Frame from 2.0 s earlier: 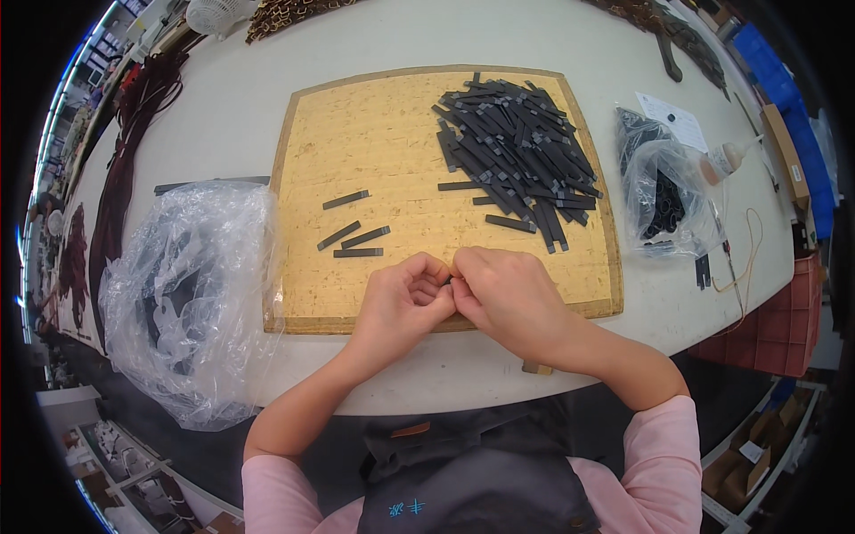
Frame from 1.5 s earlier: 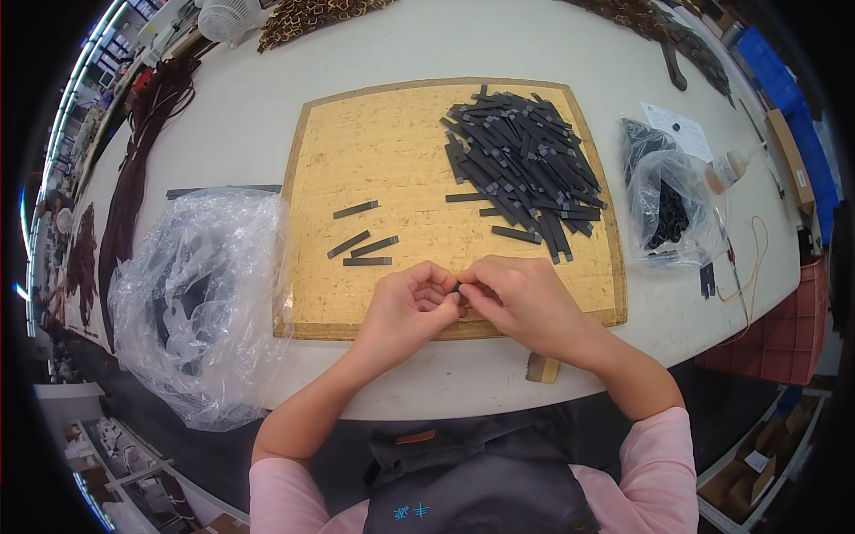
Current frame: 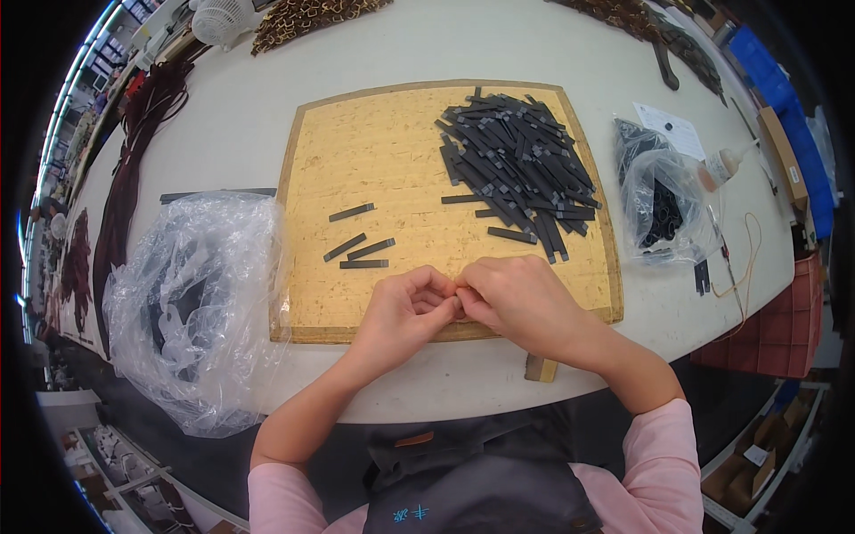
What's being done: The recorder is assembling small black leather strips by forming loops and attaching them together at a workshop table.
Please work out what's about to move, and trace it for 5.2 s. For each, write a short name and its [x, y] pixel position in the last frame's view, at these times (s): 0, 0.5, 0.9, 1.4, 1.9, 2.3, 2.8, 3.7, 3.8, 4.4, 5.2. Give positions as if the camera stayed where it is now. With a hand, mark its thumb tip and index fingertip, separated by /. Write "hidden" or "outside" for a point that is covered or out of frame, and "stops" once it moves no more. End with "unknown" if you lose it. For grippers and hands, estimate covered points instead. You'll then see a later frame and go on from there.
left hand: [455, 302]/[454, 299] [454, 303]/[452, 298] [451, 303]/[449, 298] [450, 302]/[451, 298] [449, 301]/[451, 297] [450, 301]/[450, 296] [444, 299]/[448, 288] [445, 294]/[449, 289] stops
right hand: [463, 301]/[477, 295] [467, 300]/[471, 290] [461, 299]/[466, 290] [462, 297]/[466, 288] [463, 299]/[470, 288] [462, 299]/[468, 286] stops

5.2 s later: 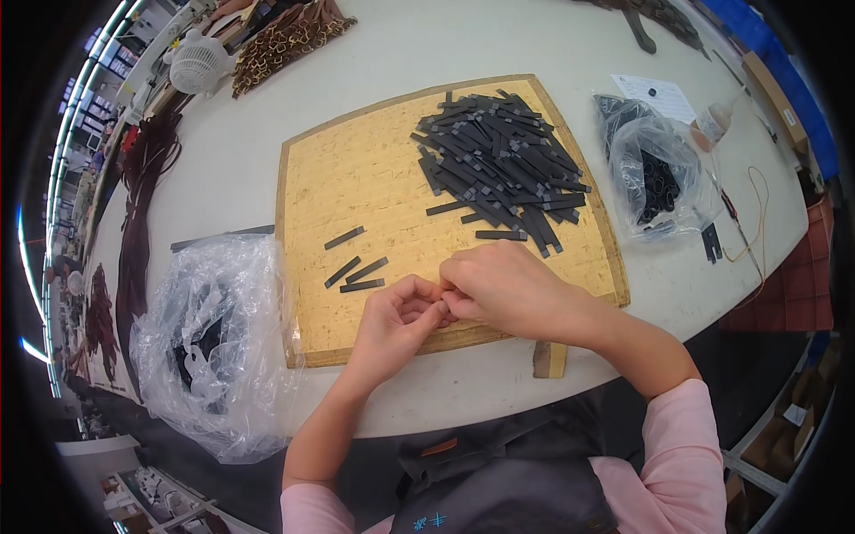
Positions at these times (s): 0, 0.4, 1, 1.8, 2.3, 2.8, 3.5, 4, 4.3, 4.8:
short black leather strip: [342, 271] [342, 271] [342, 271] [342, 271] [342, 271] [342, 271] [342, 271] [342, 271] [349, 265] [312, 245]
left hand: [440, 303]/[443, 300] [441, 308]/[444, 303] [440, 305]/[445, 301] [440, 300]/[439, 297] [428, 289]/[431, 296] [437, 290]/[436, 295] [427, 290]/[440, 282] [327, 242]/[333, 229] [345, 269]/[340, 258] [359, 267]/[359, 255]
right hand: [453, 302]/[460, 290] [450, 302]/[460, 292] [453, 305]/[465, 295] [446, 311]/[450, 294] [441, 308]/[444, 289] [434, 313]/[443, 293] [459, 288]/[456, 268] [639, 192]/[637, 161] [387, 276]/[374, 263] [404, 262]/[404, 253]

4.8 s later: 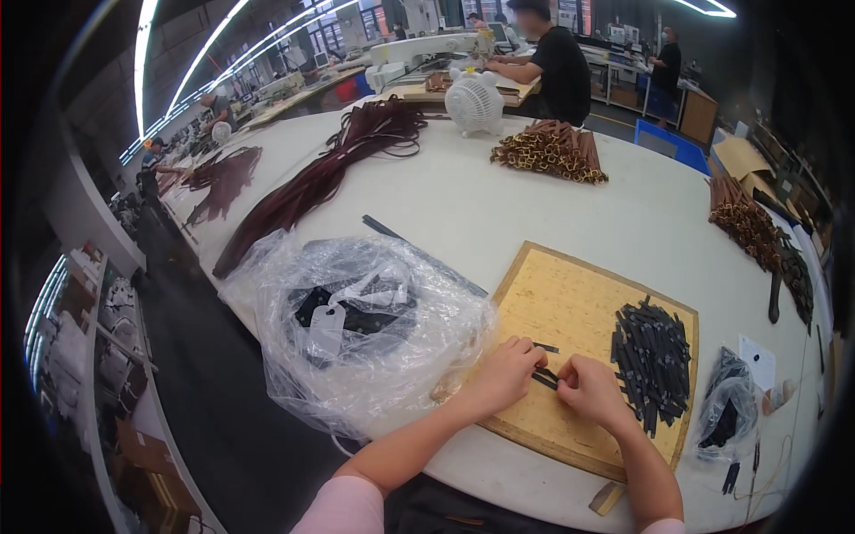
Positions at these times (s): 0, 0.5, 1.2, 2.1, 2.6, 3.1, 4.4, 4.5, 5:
short black leather strip: [549, 375] [568, 369] [586, 371] [591, 400] [591, 398] [608, 392] [589, 417] stops
short black leather strip: [519, 331] [505, 300] [505, 300] [505, 300] [505, 300] [505, 300] [559, 355] [563, 370] [563, 363]
short black leather strip: [542, 346] [546, 346] hidden [559, 385] [564, 392] stops
left hand: [533, 368]/[540, 362] [551, 362]/[541, 325] [569, 404]/[568, 359] [554, 430]/[564, 381] [555, 439]/[570, 391] [573, 388]/[587, 364] [539, 360]/[547, 353] [546, 368]/[553, 361] [544, 365]/[550, 361]
right hand: [563, 386]/[567, 381] [574, 375]/[579, 373] [588, 378]/[589, 371] [594, 408]/[597, 398] [594, 407]/[597, 396] [608, 402]/[611, 391] [596, 423]/[594, 412] stops

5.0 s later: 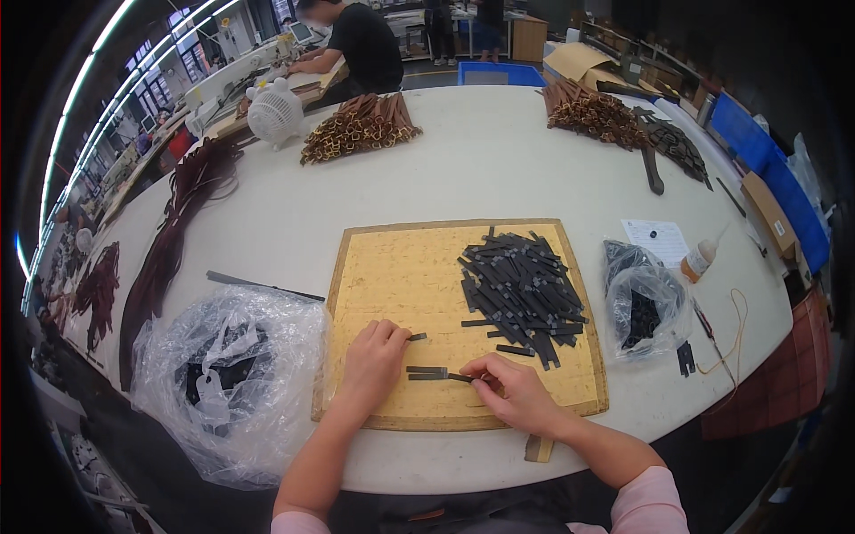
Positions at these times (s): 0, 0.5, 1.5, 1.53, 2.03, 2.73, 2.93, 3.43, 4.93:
short black leather strip: [414, 338] [425, 348] [431, 359] stops
left hand: [404, 345]/[407, 338] [413, 346]/[414, 344] [423, 358]/[424, 352] [423, 357]/[425, 351] [435, 361]/[433, 373] [451, 389]/[447, 395] [445, 383]/[441, 390] [465, 398]/[463, 400] [464, 400]/[456, 406]
right hand: [477, 382]/[469, 372] [480, 380]/[471, 370] [479, 380]/[471, 368] [479, 380]/[472, 367] [484, 365]/[474, 362] [473, 391]/[468, 390] stops

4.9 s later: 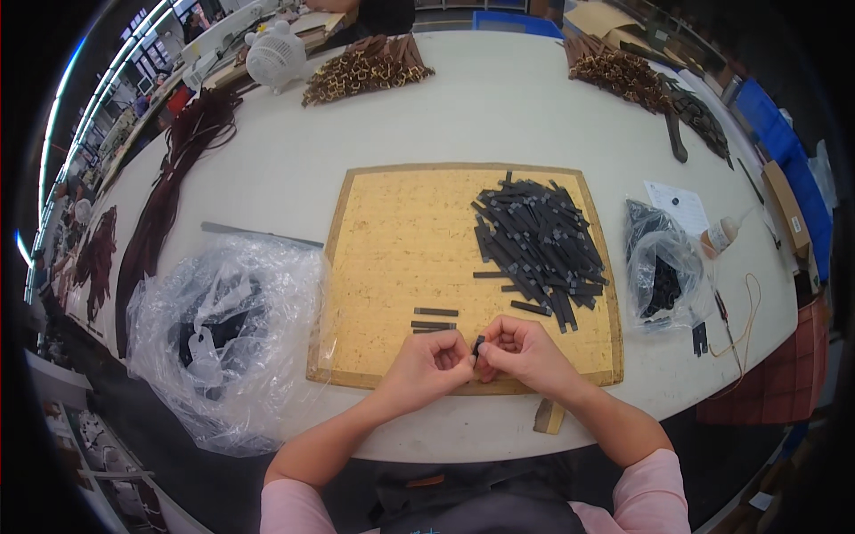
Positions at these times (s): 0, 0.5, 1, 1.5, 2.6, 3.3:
left hand: [471, 363]/[463, 369] [464, 359]/[458, 362] [463, 339]/[452, 284] [453, 327]/[438, 270] [445, 333]/[444, 283] [440, 317]/[433, 270]
right hand: [481, 347]/[479, 348] [482, 344]/[484, 346] [497, 332]/[505, 332] [485, 348]/[490, 345] [486, 350]/[491, 347] [492, 341]/[499, 338]

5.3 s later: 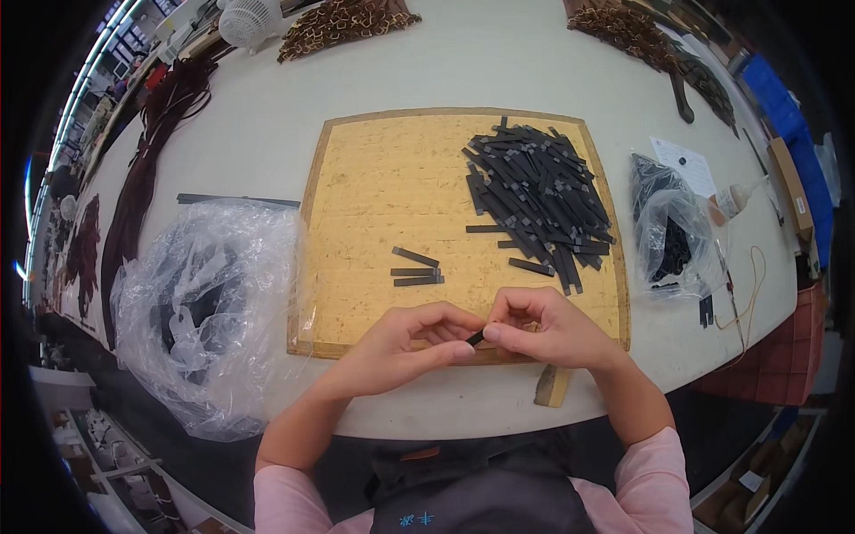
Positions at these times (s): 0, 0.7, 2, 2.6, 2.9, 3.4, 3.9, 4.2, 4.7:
short black leather strip: [477, 338] [472, 342] [481, 317] [481, 313] [472, 311] [470, 316] [481, 317] [472, 314] [488, 318]
left hand: [464, 337]/[477, 333] [463, 344]/[466, 334] [470, 328]/[470, 316] [471, 322]/[479, 319] [458, 319]/[461, 312] [459, 326]/[461, 315] [463, 324]/[461, 321] [458, 315]/[457, 314] [482, 318]/[474, 320]
right hand: [491, 330]/[498, 335] [478, 344]/[466, 336] [490, 318]/[487, 299] [488, 319]/[489, 306] [484, 313]/[480, 305] [481, 318]/[477, 312] [487, 306]/[479, 303] [492, 306]/[475, 301] [496, 319]/[496, 313]

